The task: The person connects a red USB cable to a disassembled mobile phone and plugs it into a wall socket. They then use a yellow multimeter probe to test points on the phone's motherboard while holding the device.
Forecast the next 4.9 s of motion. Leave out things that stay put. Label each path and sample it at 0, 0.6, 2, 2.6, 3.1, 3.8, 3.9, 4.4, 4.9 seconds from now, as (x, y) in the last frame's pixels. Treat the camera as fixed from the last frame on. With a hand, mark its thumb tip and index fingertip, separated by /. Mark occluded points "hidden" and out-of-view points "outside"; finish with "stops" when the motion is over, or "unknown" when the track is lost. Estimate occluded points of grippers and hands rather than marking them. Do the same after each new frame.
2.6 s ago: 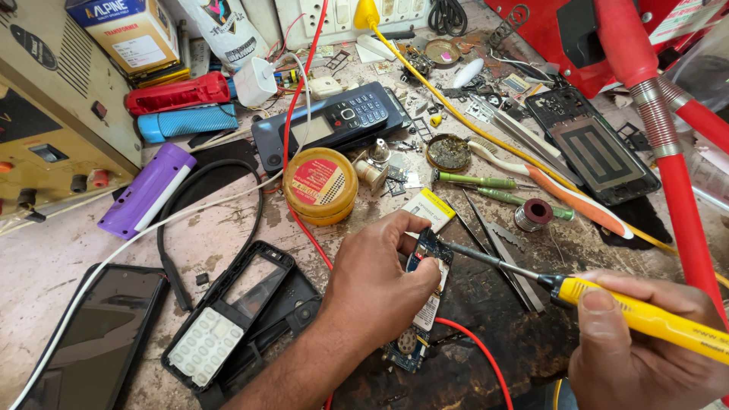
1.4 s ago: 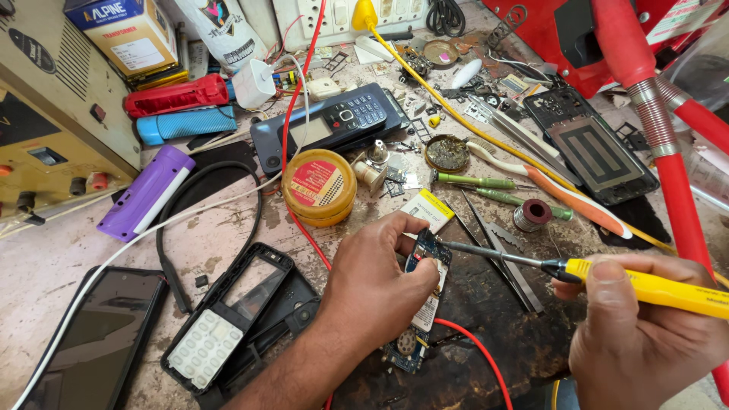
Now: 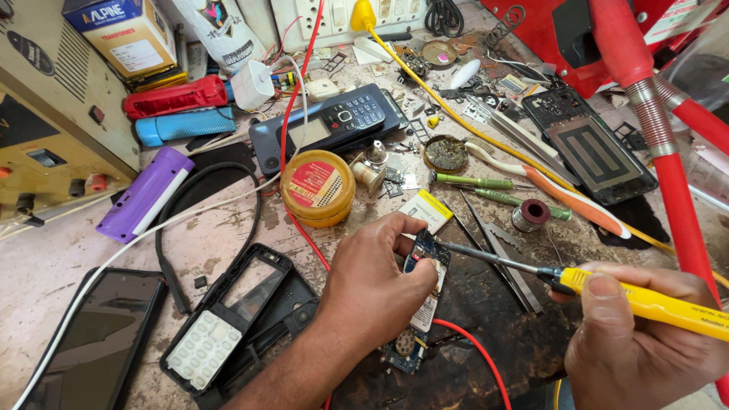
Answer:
right hand: (602, 279)/(604, 290) (603, 280)/(609, 294) (598, 285)/(605, 292) (598, 286)/(607, 295) (599, 284)/(606, 294) (616, 291)/(621, 297) (612, 288)/(616, 297) (598, 285)/(607, 294) (599, 286)/(609, 289)

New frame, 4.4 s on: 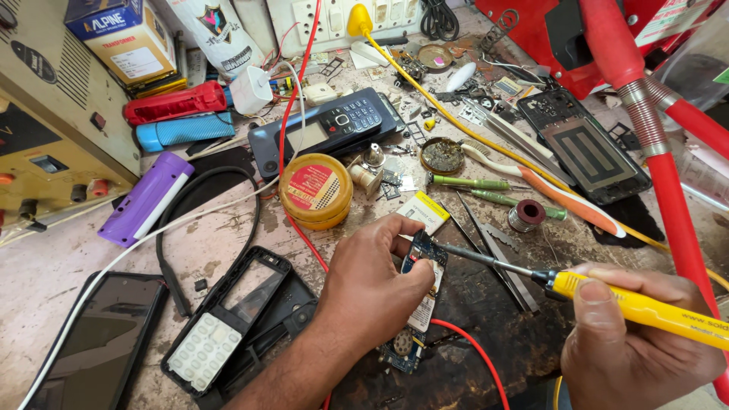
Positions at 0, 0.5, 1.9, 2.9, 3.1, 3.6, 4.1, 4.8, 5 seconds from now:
yellow soldering iron: (587, 289) (588, 288) (588, 287) (587, 287) (596, 288) (589, 287) (590, 284) (599, 267) (573, 265)
blue phone motherboard: (420, 303) (421, 302) (421, 303) (420, 304) (421, 302) (422, 303) (421, 304) (445, 324) (448, 339)
left hand: (424, 264)/(417, 233) (423, 263)/(416, 233) (424, 261)/(416, 232) (424, 264)/(415, 233) (424, 264)/(419, 233) (424, 263)/(418, 234) (424, 264)/(418, 233) (477, 300)/(473, 253) (479, 328)/(487, 271)
right hand: (590, 281)/(599, 291) (592, 282)/(601, 285) (594, 281)/(600, 288) (597, 283)/(604, 288) (611, 285)/(614, 294) (594, 281)/(602, 282) (602, 281)/(607, 288) (555, 302)/(582, 274) (522, 290)/(564, 256)

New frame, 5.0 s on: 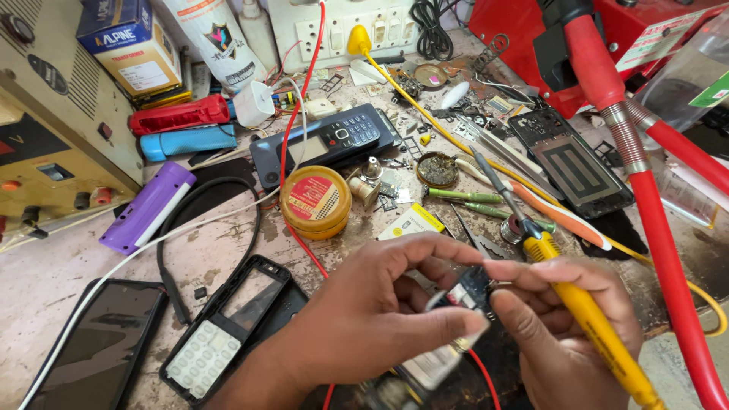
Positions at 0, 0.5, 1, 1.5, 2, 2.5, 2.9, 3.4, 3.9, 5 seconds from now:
yellow soldering iron: (556, 272) (538, 244) (528, 250) (529, 248) (534, 257) (535, 255) (554, 259) (553, 259) (562, 258) (545, 266)
blue phone motherboard: (439, 342) (411, 268) (416, 271) (411, 267) (416, 279) (412, 271) (392, 263) (393, 264) (403, 238) (410, 249)
left hand: (468, 330)/(475, 277) (480, 301)/(472, 207) (459, 301)/(452, 208) (464, 291)/(448, 204) (468, 297)/(453, 213) (464, 293)/(458, 213) (447, 286)/(456, 224) (444, 290)/(459, 230) (402, 224)/(449, 239) (356, 213)/(445, 245)
right hand: (509, 296)/(547, 263) (499, 254)/(532, 228) (474, 273)/(512, 244) (475, 268)/(513, 241) (477, 271)/(518, 243) (477, 271)/(518, 243) (492, 271)/(544, 247) (488, 272)/(543, 251) (481, 283)/(555, 262) (456, 288)/(511, 263)

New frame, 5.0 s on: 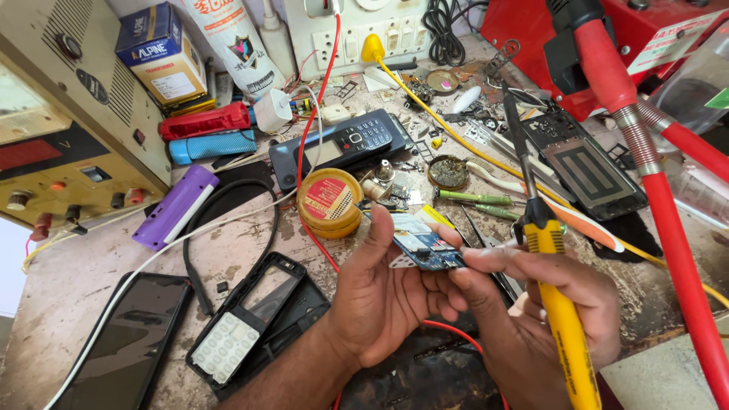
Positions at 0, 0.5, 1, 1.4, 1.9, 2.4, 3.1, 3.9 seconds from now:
yellow soldering iron: (551, 260) (571, 270) (566, 264) (572, 262) (576, 264) (572, 262) (570, 266) (568, 267)
blue phone motherboard: (421, 243) (403, 245) (406, 262) (411, 270) (409, 268) (407, 252) (405, 245) (405, 245)
left hand: (371, 208)/(455, 240) (458, 297)/(463, 234) (474, 340)/(475, 231) (477, 338)/(478, 234) (467, 319)/(483, 235) (459, 313)/(475, 230) (449, 297)/(470, 224) (449, 298)/(467, 228)
right hand: (466, 280)/(518, 256) (514, 291)/(577, 282) (506, 283)/(573, 270) (512, 282)/(579, 272) (514, 285)/(584, 274) (510, 277)/(577, 265) (509, 285)/(571, 273) (504, 286)/(567, 274)

